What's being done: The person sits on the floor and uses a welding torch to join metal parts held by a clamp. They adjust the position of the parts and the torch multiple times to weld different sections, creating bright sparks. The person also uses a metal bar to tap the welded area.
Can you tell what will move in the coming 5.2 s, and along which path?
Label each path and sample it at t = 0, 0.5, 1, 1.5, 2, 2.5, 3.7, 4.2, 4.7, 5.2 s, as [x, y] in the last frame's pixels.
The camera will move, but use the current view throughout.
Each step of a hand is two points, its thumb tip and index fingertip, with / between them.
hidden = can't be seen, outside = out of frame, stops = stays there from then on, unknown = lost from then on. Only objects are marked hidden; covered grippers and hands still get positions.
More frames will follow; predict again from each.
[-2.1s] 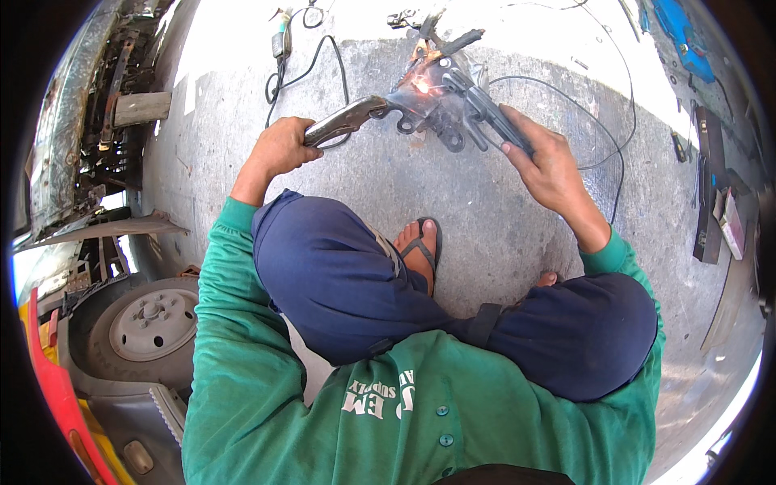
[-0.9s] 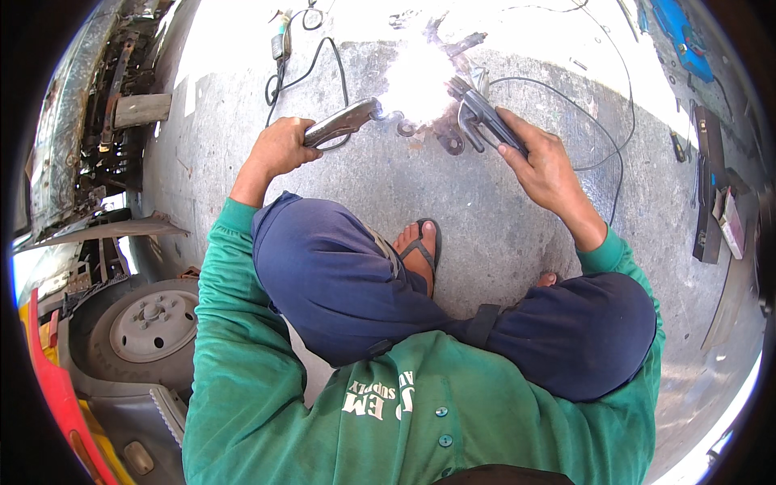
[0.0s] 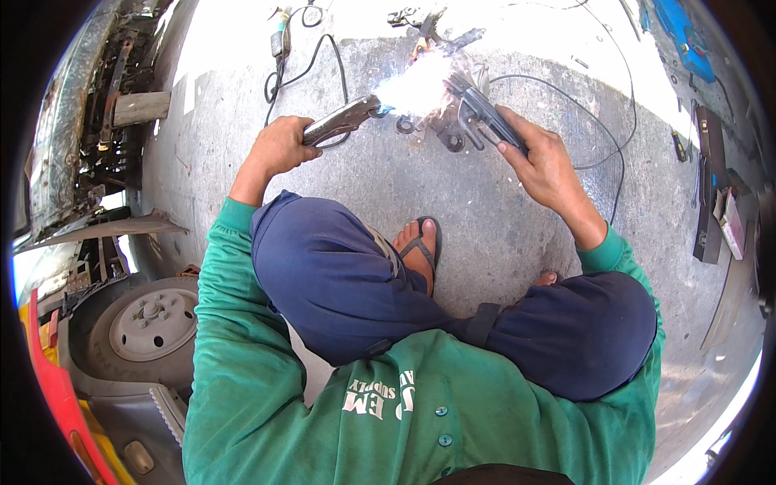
black welding electrode holder: [484, 113] [484, 112] [483, 113] [481, 113] [482, 114] [483, 114] [484, 116] [485, 119] [485, 116] [509, 98]
right hand: [503, 145]/[501, 110] [503, 145]/[500, 110] [502, 145]/[500, 110] [501, 145]/[499, 110] [501, 145]/[498, 110] [501, 145]/[498, 111] [500, 145]/[498, 109] [499, 144]/[497, 110] [501, 143]/[498, 107] [527, 142]/[533, 106]

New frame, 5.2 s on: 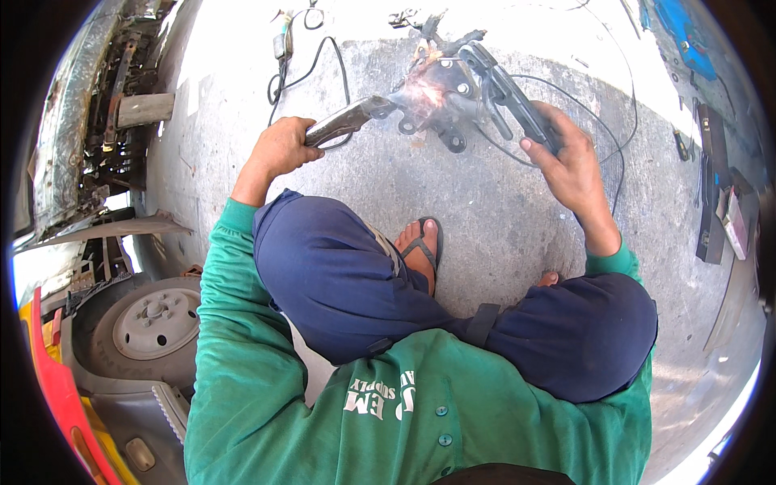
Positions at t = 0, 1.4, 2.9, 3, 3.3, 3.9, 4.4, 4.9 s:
black welding electrode holder: [508, 97] [485, 113] [491, 129] stops
right hand: [526, 141]/[532, 105] [506, 151]/[506, 115] [500, 155]/[502, 120] stops

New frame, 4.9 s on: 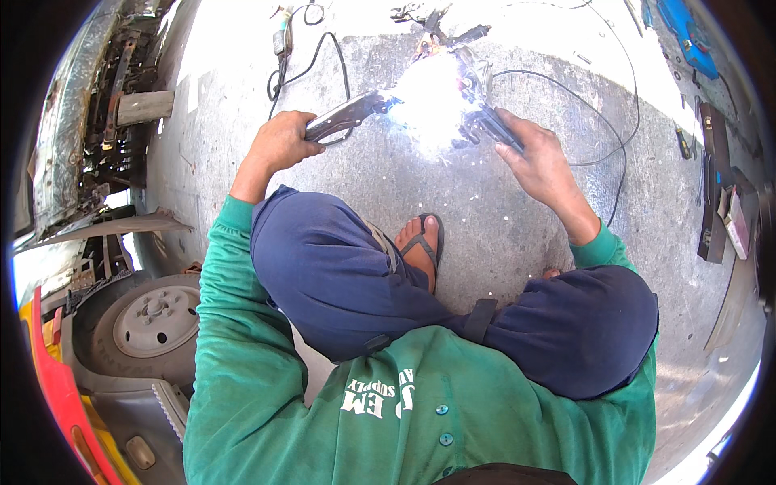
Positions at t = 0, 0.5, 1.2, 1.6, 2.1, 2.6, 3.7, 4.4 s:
black welding electrode holder: [489, 119] [488, 117] [484, 117] [488, 121] [487, 119] [487, 119] [508, 88] [488, 123]
right hand: [501, 145]/[500, 111] [500, 146]/[499, 110] [499, 145]/[499, 111] [500, 146]/[499, 111] [500, 148]/[499, 113] [501, 145]/[498, 110] [522, 129]/[529, 97] [503, 151]/[502, 122]

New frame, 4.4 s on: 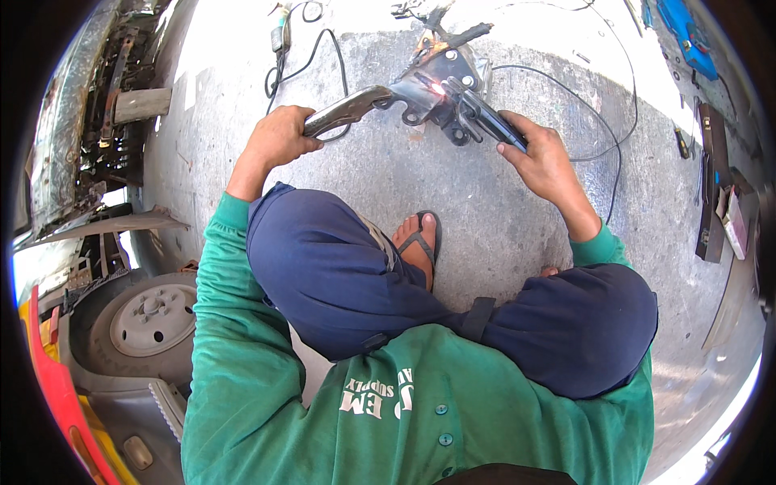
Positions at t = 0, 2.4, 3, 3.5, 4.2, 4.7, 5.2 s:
locking pliers: [343, 110] [363, 39] [343, 45] [349, 45] [349, 48] [356, 55] [347, 67]
metal mount bracket: [436, 95] [419, 49] [440, 35] [414, 18] outside outside outside
black welding electrode holder: [487, 118] hidden [751, 280] [672, 225] [665, 128] [710, 193] [632, 161]
copper ground clamp: [433, 44] [395, 10] outside outside outside outside outside
left hand: [316, 142]/[311, 130] [325, 69]/[323, 48] [309, 73]/[308, 46] [322, 69]/[314, 43] [323, 76]/[311, 52] [331, 84]/[322, 58] [316, 91]/[313, 60]

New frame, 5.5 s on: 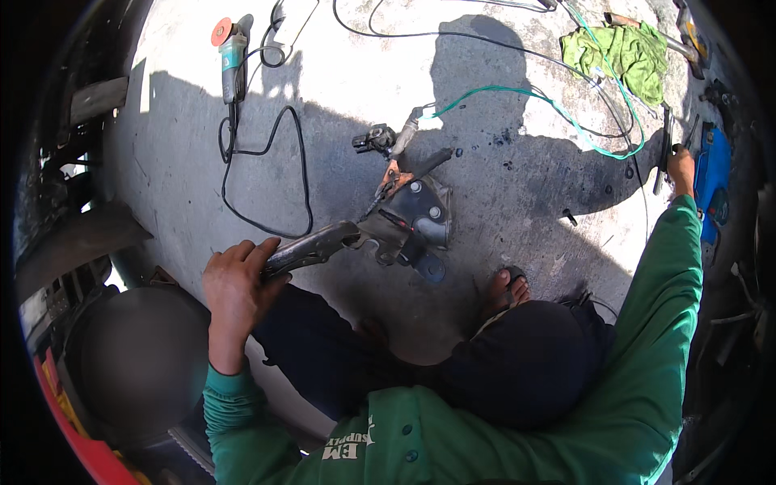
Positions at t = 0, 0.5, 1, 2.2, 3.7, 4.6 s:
locking pliers: [312, 249] [310, 247] [316, 244] [309, 227] [312, 229] [307, 224]
metal mount bracket: [411, 223] [414, 227] [410, 234] [383, 253] [387, 250] [380, 256]
copper ground clamp: [399, 173] [401, 176] [398, 173] hidden [426, 104] [426, 104]
steel wrench: [691, 133] [689, 122] [429, 169] [400, 218] [392, 246] [401, 263]
left hand: [280, 280]/[273, 242] [283, 278]/[274, 241] [285, 273]/[276, 240] [276, 243]/[268, 220] [277, 213]/[255, 224] [286, 234]/[261, 213]
right hand: [672, 147]/[674, 139] [680, 132]/[684, 131] [445, 148]/[407, 124] [459, 186]/[445, 170] [470, 207]/[452, 179] [501, 202]/[466, 183]

